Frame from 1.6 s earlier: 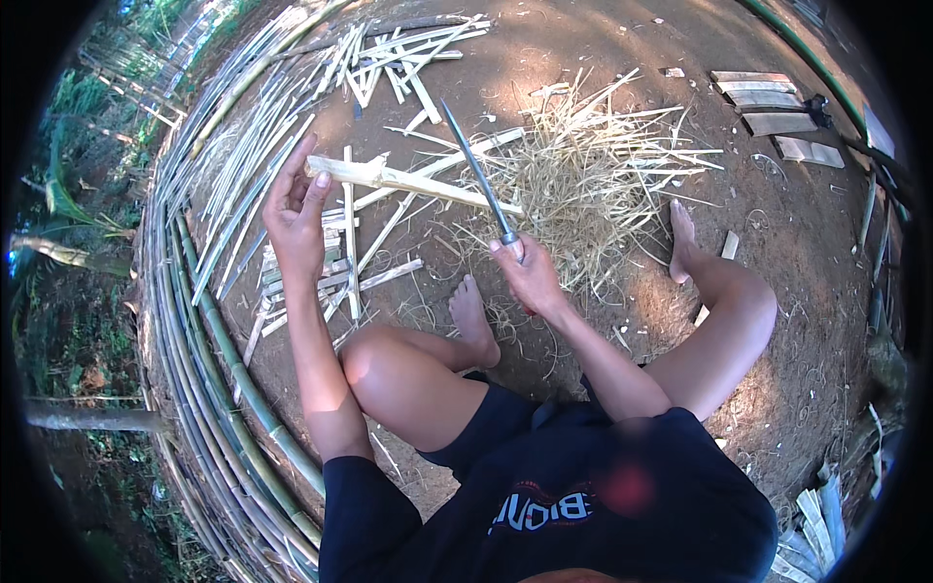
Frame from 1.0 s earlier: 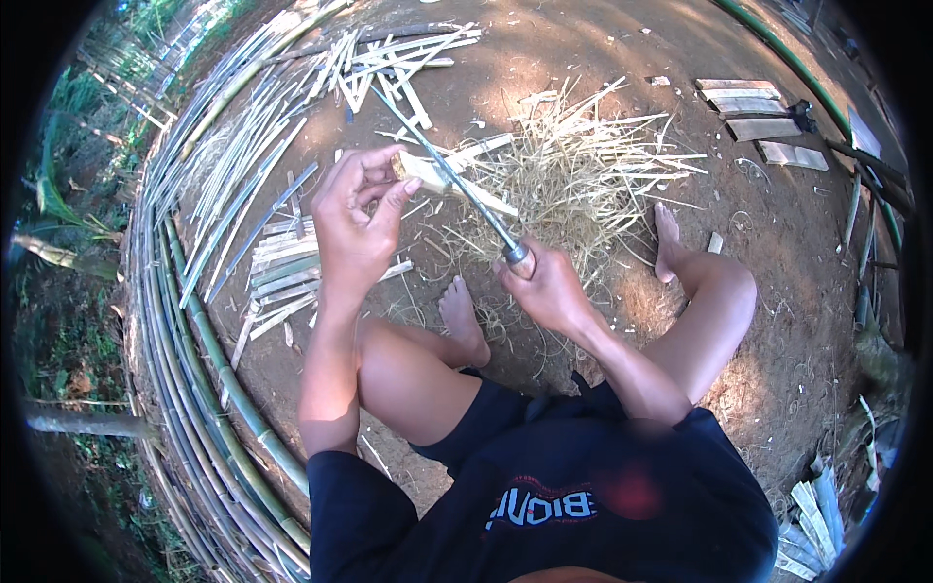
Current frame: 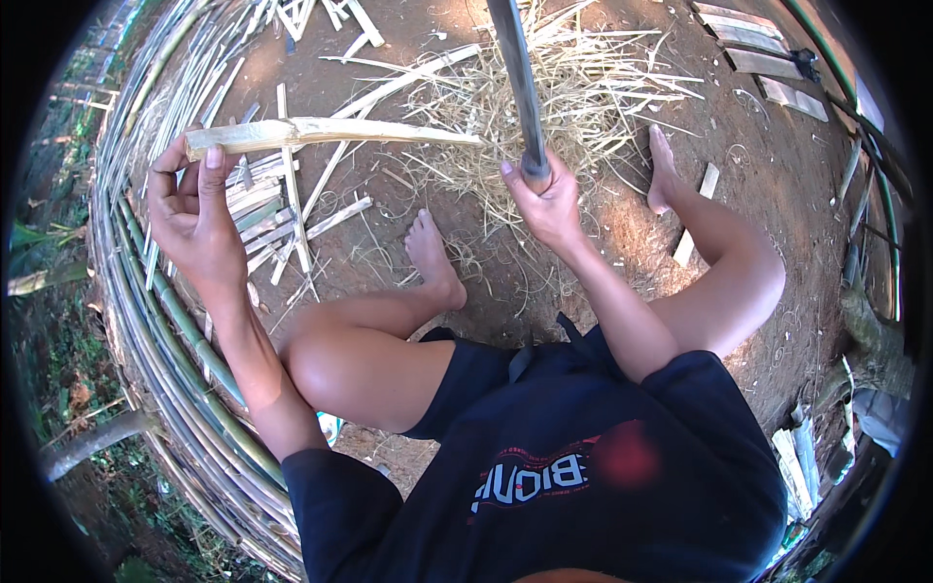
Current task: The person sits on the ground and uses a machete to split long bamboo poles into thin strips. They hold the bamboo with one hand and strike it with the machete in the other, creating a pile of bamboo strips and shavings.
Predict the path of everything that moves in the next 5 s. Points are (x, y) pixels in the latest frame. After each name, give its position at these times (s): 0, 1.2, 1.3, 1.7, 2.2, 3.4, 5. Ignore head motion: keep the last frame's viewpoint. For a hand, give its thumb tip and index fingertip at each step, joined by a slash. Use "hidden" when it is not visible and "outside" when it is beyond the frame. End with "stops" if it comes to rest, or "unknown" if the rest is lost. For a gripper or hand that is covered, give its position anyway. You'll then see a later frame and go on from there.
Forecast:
machete with red handle: (522, 95) (511, 178) (516, 182) (523, 185) (523, 185) (505, 187) (477, 162)
long pale bamboo strip: (343, 130) (346, 117) (333, 126) (281, 160) (466, 148) (312, 91) (353, 140)
left hand: (213, 149)/(194, 135) (192, 146)/(182, 135) (180, 156)/(172, 142) (127, 196)/(116, 168) (402, 164)/(396, 92) (153, 96)/(155, 85) (191, 207)/(197, 178)
right hand: (508, 173)/(519, 180) (516, 216)/(524, 219) (516, 216)/(526, 221) (467, 186)/(488, 149) (482, 190)/(482, 217) (511, 223)/(516, 222) (489, 209)/(488, 206)

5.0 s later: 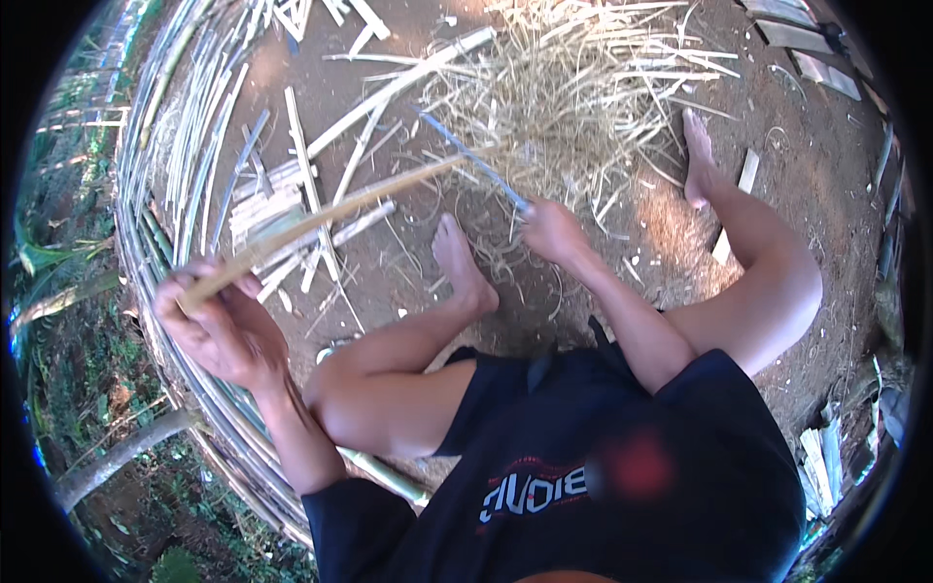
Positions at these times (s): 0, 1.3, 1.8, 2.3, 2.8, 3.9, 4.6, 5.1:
machete with red handle: (496, 179) (487, 190) (482, 168) (522, 187) (383, 237) (449, 196) (496, 184) (532, 170)
long pale bamboo strip: (343, 208) (368, 197) (355, 174) (349, 173) (374, 204) (371, 178) (367, 165) (346, 190)
left hand: (192, 322)/(190, 289) (192, 308)/(184, 275) (175, 288)/(169, 252) (145, 274)/(157, 220) (140, 317)/(192, 291) (121, 275)/(171, 259) (121, 252)/(169, 237) (112, 282)/(148, 264)
right hand: (513, 225)/(513, 219) (512, 237)/(513, 231) (520, 214)/(524, 215) (537, 226)/(542, 223) (460, 264)/(459, 241) (502, 223)/(504, 219) (524, 214)/(525, 215) (539, 206)/(540, 207)

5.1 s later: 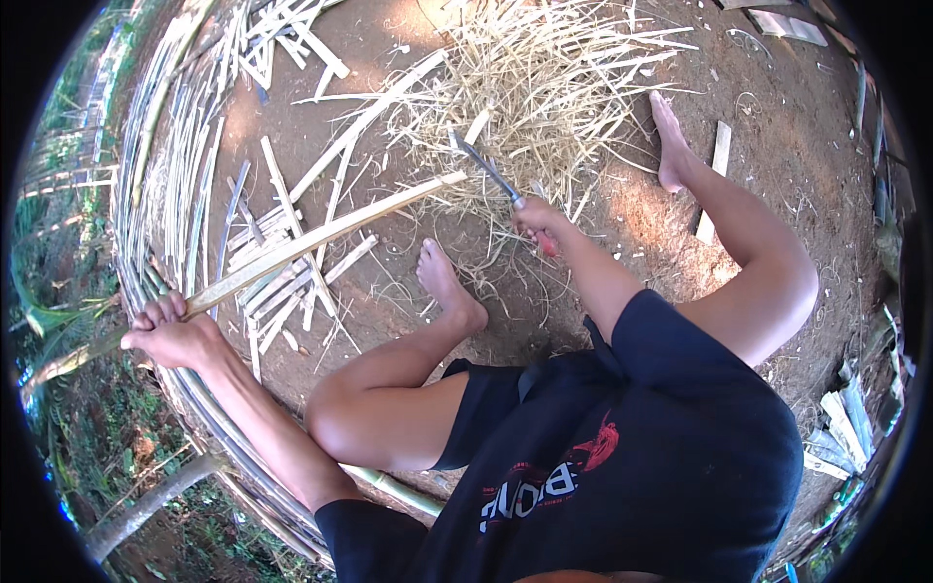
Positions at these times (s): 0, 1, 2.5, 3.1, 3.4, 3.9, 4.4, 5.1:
machete with red handle: (503, 184) (388, 263) (362, 284) (496, 207) (504, 206) (510, 207) (497, 216) (438, 224)
long pale bamboo strip: (318, 236) (307, 285) (332, 261) (330, 260) (324, 252) (325, 257) (305, 244) (310, 250)
left hand: (123, 341)/(153, 324) (141, 392)/(191, 379) (137, 375)/(188, 387) (132, 363)/(183, 377) (123, 350)/(168, 352) (128, 357)/(173, 355) (132, 342)/(162, 314) (138, 353)/(166, 327)
right hand: (516, 218)/(519, 218) (457, 301)/(450, 285) (453, 284)/(443, 270) (519, 239)/(521, 241) (518, 234)/(520, 237) (524, 237)/(527, 239) (509, 243)/(515, 250) (466, 254)/(471, 250)

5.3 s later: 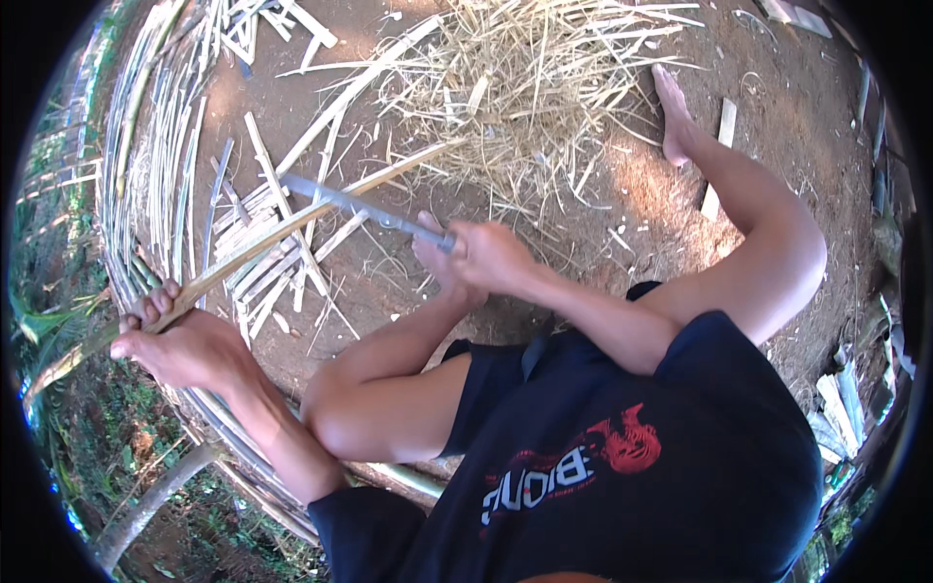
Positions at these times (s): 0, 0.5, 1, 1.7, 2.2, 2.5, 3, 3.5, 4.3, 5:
machete with red handle: (391, 220) (438, 174) (409, 199) (467, 181) (472, 168) (512, 168) (598, 320) (598, 320) (598, 320) (522, 277)
long pale bamboo strip: (299, 220) (296, 216) (287, 217) (295, 194) (290, 195) (290, 224) (283, 294) (494, 171) (281, 169) (281, 204)
left hand: (111, 350)/(141, 317) (114, 346)/(143, 309) (108, 330)/(141, 292) (103, 312)/(132, 283) (105, 306)/(131, 283) (100, 347)/(129, 333) (73, 377)/(100, 371) (472, 320)/(478, 243) (183, 271)/(188, 227) (113, 277)/(153, 274)
right hand: (465, 235)/(463, 229) (480, 211)/(481, 206) (481, 216)/(485, 209) (495, 208)/(494, 207) (507, 204)/(510, 205) (539, 199)/(553, 195) (466, 238)/(463, 211) (479, 175)/(488, 195) (562, 155)/(578, 142) (539, 228)/(541, 210)

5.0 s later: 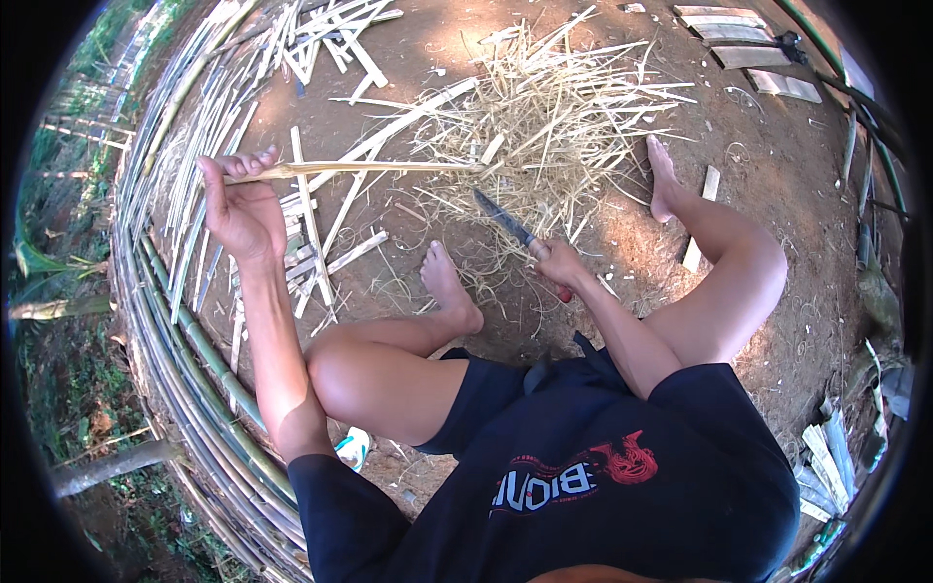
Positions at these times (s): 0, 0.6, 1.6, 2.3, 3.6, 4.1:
machete with red handle: (522, 236) (507, 227) (505, 175) (523, 179) (481, 181) (459, 192)
long pale bamboo strip: (350, 166) (399, 203) (383, 202) (383, 192) (400, 204) (394, 207)
left hand: (192, 167)/(229, 179) (223, 195)/(277, 230) (209, 204)/(243, 238) (198, 199)/(227, 224) (240, 241)/(264, 282) (234, 240)/(257, 286)
right hand: (535, 267)/(538, 254) (507, 285)/(513, 270) (526, 254)/(528, 252) (535, 250)/(537, 248) (501, 256)/(504, 254) (494, 260)/(497, 255)

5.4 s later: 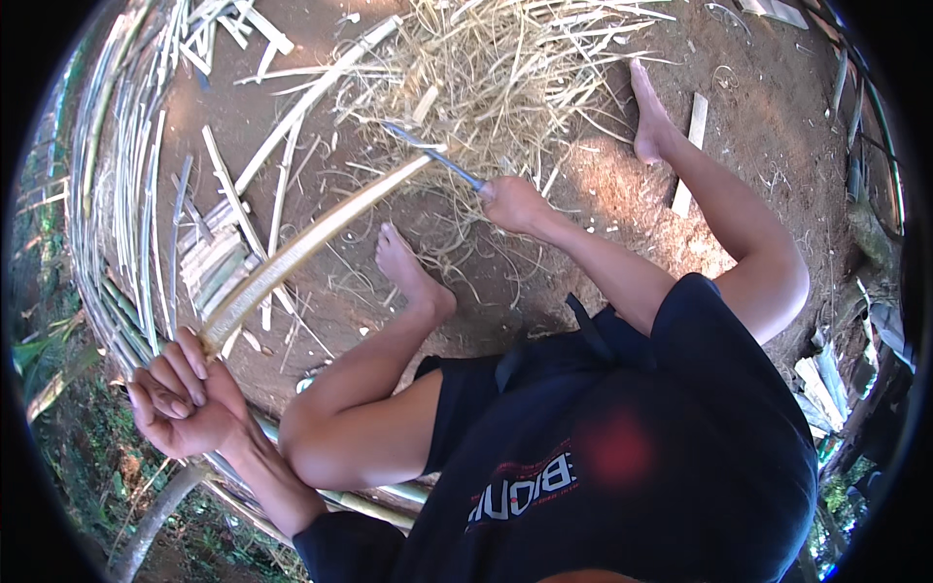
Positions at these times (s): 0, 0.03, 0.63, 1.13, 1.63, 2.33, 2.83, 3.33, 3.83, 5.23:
machete with red handle: (453, 168) (446, 173) (499, 160) (490, 171) (504, 177) (402, 279) (440, 237) (432, 223) (488, 172) (396, 323)
long pale bamboo strip: (306, 242) (309, 240) (304, 241) (299, 250) (270, 280) (343, 363) (358, 365) (357, 334) (341, 304) (348, 352)
left hand: (127, 385)/(170, 417) (129, 384)/(171, 415) (127, 378)/(164, 401) (128, 368)/(160, 391) (117, 414)/(136, 395) (200, 507)/(269, 510) (250, 521)/(309, 514) (243, 523)/(301, 516) (212, 502)/(268, 506) (233, 511)/(296, 511)
right hand: (492, 201)/(496, 207) (487, 207)/(492, 212) (527, 193)/(533, 196) (516, 213)/(519, 212) (519, 211)/(527, 213) (477, 316)/(480, 309) (496, 272)/(496, 268) (498, 253)/(500, 249) (521, 212)/(522, 213) (472, 334)/(477, 316)

